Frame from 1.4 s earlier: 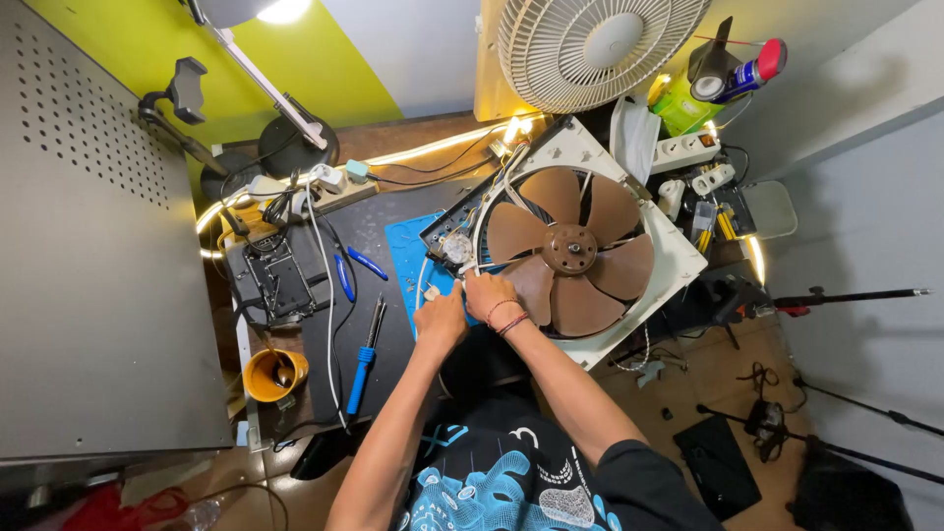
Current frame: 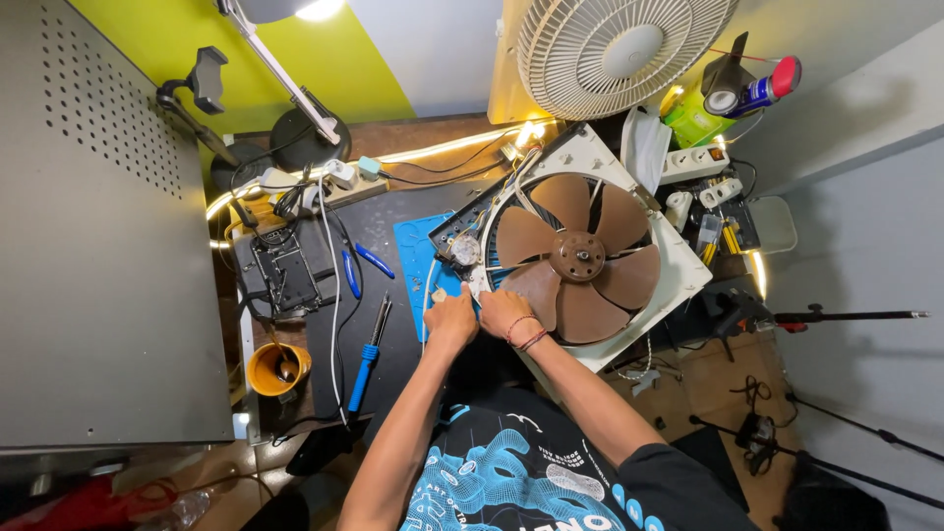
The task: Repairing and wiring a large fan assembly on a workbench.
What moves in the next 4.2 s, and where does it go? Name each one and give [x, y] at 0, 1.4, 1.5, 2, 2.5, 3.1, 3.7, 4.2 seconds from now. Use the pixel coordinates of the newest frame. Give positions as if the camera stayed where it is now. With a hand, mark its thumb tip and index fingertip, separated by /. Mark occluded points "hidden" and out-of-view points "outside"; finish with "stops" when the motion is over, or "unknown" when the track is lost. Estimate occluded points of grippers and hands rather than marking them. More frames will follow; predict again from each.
right hand: [486, 308]/[486, 307] [477, 284]/[474, 284] [482, 290]/[478, 290] [483, 282]/[482, 287] [486, 276]/[482, 279] [482, 294]/[486, 299] stops

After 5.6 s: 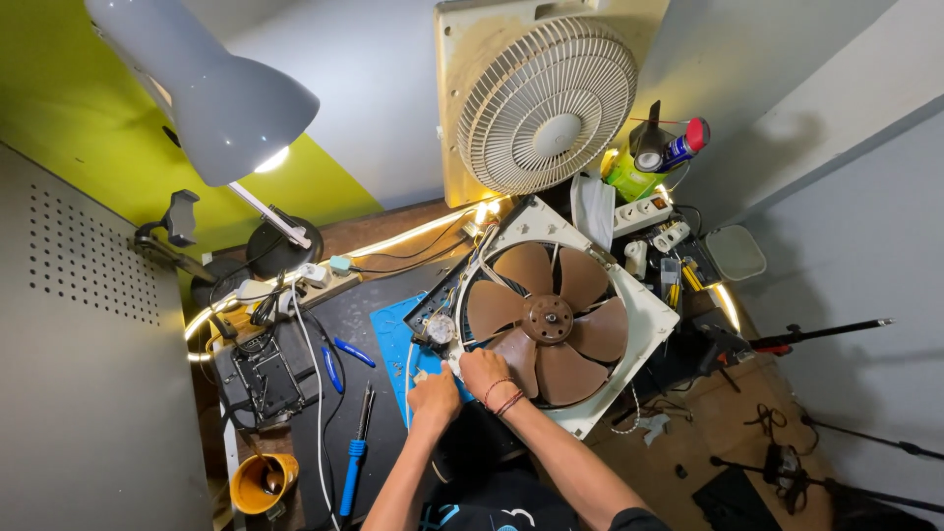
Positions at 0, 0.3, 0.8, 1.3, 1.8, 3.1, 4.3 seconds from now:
crumpled white tissue: [457, 363] [460, 362] [478, 367] [563, 319] [600, 229] hidden hidden
left hand: [444, 387]/[443, 365] [445, 384]/[444, 365] [449, 387]/[446, 362] [462, 380]/[446, 365] [531, 313]/[522, 296] [518, 243]/[492, 243] [483, 250]/[465, 247]
right hand: [468, 370]/[469, 373] [470, 366]/[472, 370] [478, 364]/[478, 370] [576, 321]/[572, 322] [611, 229]/[606, 229] [530, 221]/[528, 232] [520, 226]/[514, 242]

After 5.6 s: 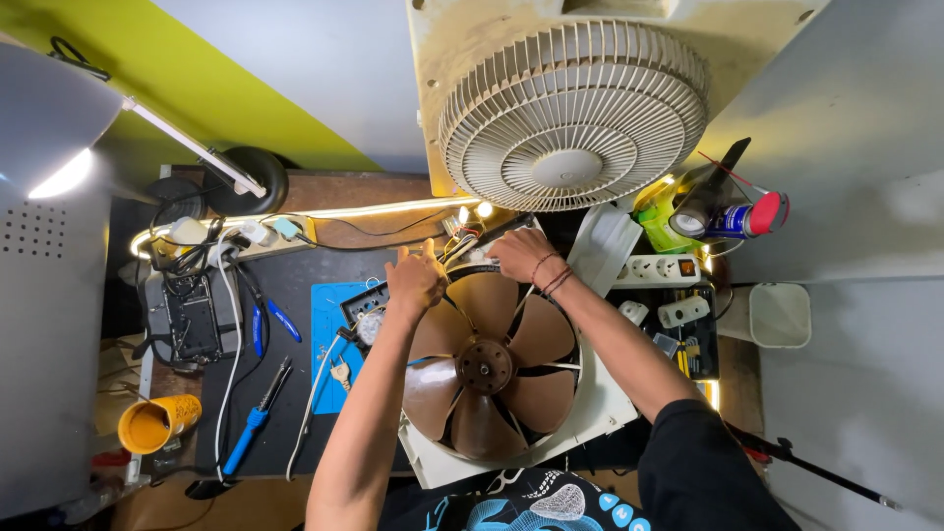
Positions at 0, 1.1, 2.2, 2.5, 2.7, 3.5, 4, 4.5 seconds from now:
crumpled white tissue: [484, 254] [498, 250] [518, 245] [529, 257] [532, 240] [541, 257] [545, 270] [543, 278]
right hand: [504, 258]/[491, 262] [517, 259]/[497, 262] [536, 253]/[524, 256] [548, 249]/[521, 254] [555, 253]/[520, 248] [556, 282]/[544, 265] [563, 267]/[540, 270] [560, 278]/[539, 281]

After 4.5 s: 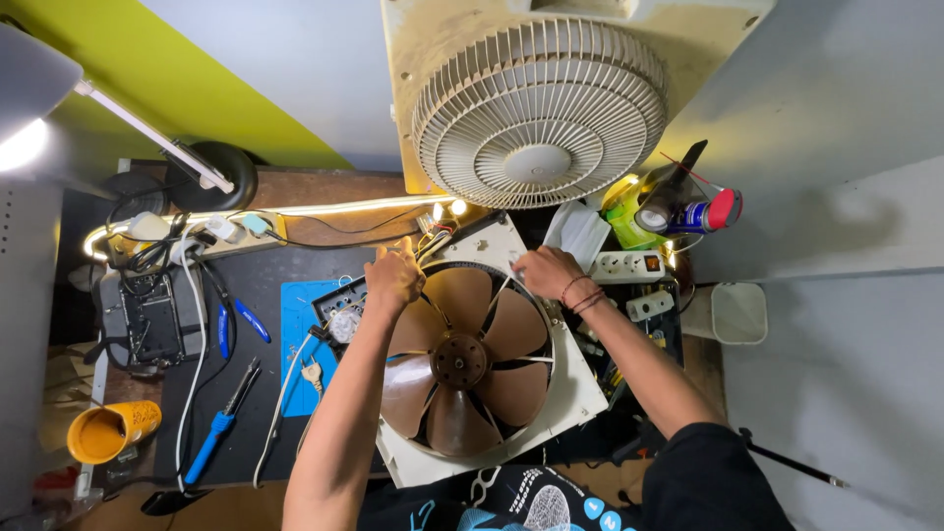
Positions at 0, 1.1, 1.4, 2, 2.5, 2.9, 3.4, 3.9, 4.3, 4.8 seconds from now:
crumpled white tissue: [516, 271] [512, 268] [537, 251] [559, 248] [627, 365] [586, 429] [569, 449] [603, 392] [613, 350] [604, 315]
left hand: [419, 275]/[403, 242] [411, 283]/[406, 253] [404, 290]/[400, 260] [446, 287]/[451, 256] [586, 354]/[604, 342] [574, 411]/[597, 400] [515, 458]/[538, 449] [565, 484]/[581, 476] [579, 477]/[593, 465] [570, 470]/[588, 459]
right hand: [533, 271]/[512, 275] [551, 294]/[527, 287] [578, 272]/[548, 272] [608, 287]/[587, 272] [665, 395]/[664, 387] [611, 464]/[613, 454] [576, 497]/[582, 482] [629, 445]/[638, 431] [641, 409]/[660, 391] [613, 397]/[623, 375]

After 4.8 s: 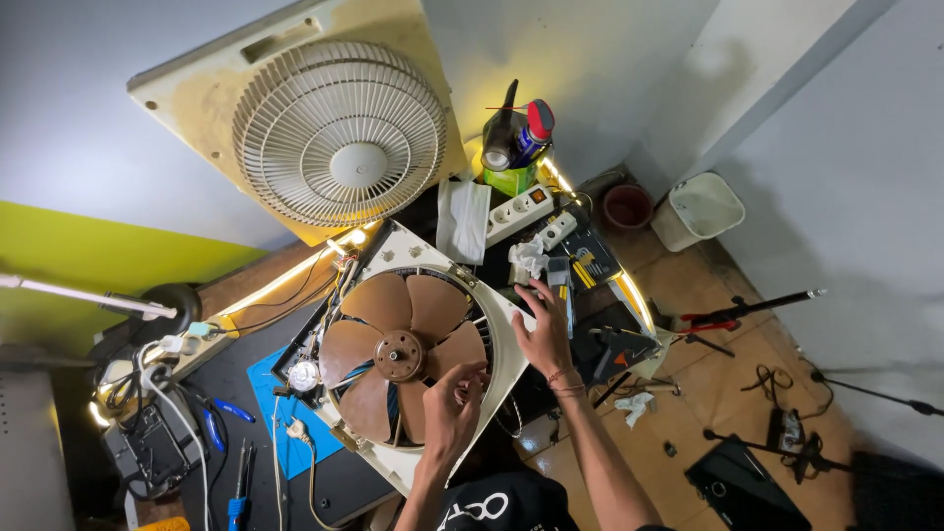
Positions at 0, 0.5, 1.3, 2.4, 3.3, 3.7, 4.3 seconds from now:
left hand: [474, 380]/[489, 365] [418, 401]/[427, 381] [265, 442]/[274, 420] [472, 407]/[476, 389] [450, 369]/[461, 349] [525, 315]/[522, 311] [540, 315]/[515, 323]
right hand: [517, 311]/[515, 289] [441, 362]/[429, 340] [346, 443]/[332, 423] [531, 336]/[525, 323] [509, 317]/[512, 305] [527, 321]/[520, 312] [545, 325]/[531, 320]

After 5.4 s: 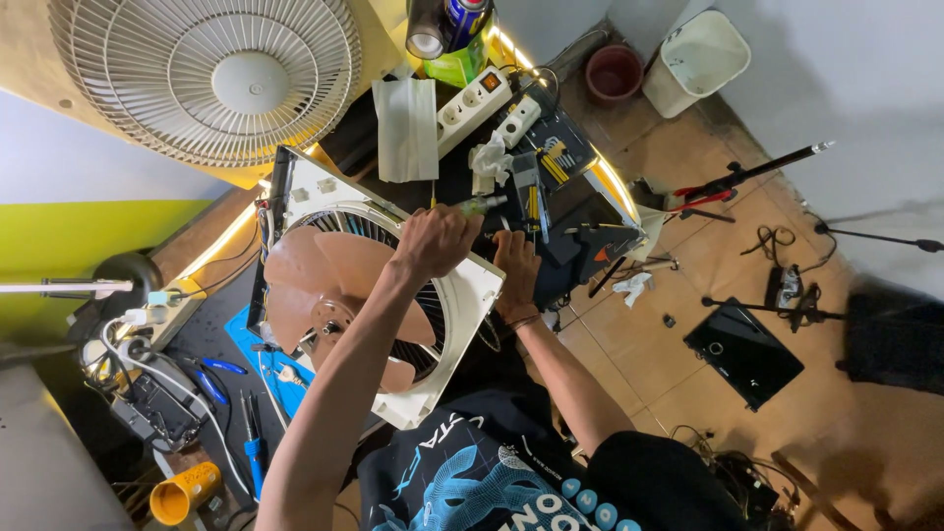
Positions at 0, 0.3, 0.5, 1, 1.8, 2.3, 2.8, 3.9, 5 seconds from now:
fan assembly with brown blades and white frame: [348, 314] [351, 312] [353, 309] [369, 298] [358, 293] stops
black handheld air blower: hidden [510, 234] [526, 241] [561, 280] [287, 334] [260, 350] [296, 276] [457, 283] [347, 428]
left hand: [477, 227]/[455, 247] [479, 228]/[457, 248] [483, 225]/[463, 245] [493, 229]/[479, 243] [217, 343]/[218, 329] [203, 394]/[204, 382] [209, 396]/[211, 387] [261, 370]/[266, 364] [255, 419]/[261, 410]
right hand: [500, 241]/[497, 243] [494, 256]/[507, 241] [521, 264]/[543, 234] [555, 301]/[582, 268] [300, 344]/[279, 319] [273, 357]/[248, 329] [298, 289]/[292, 269] [461, 292]/[464, 282] [352, 425]/[341, 413]

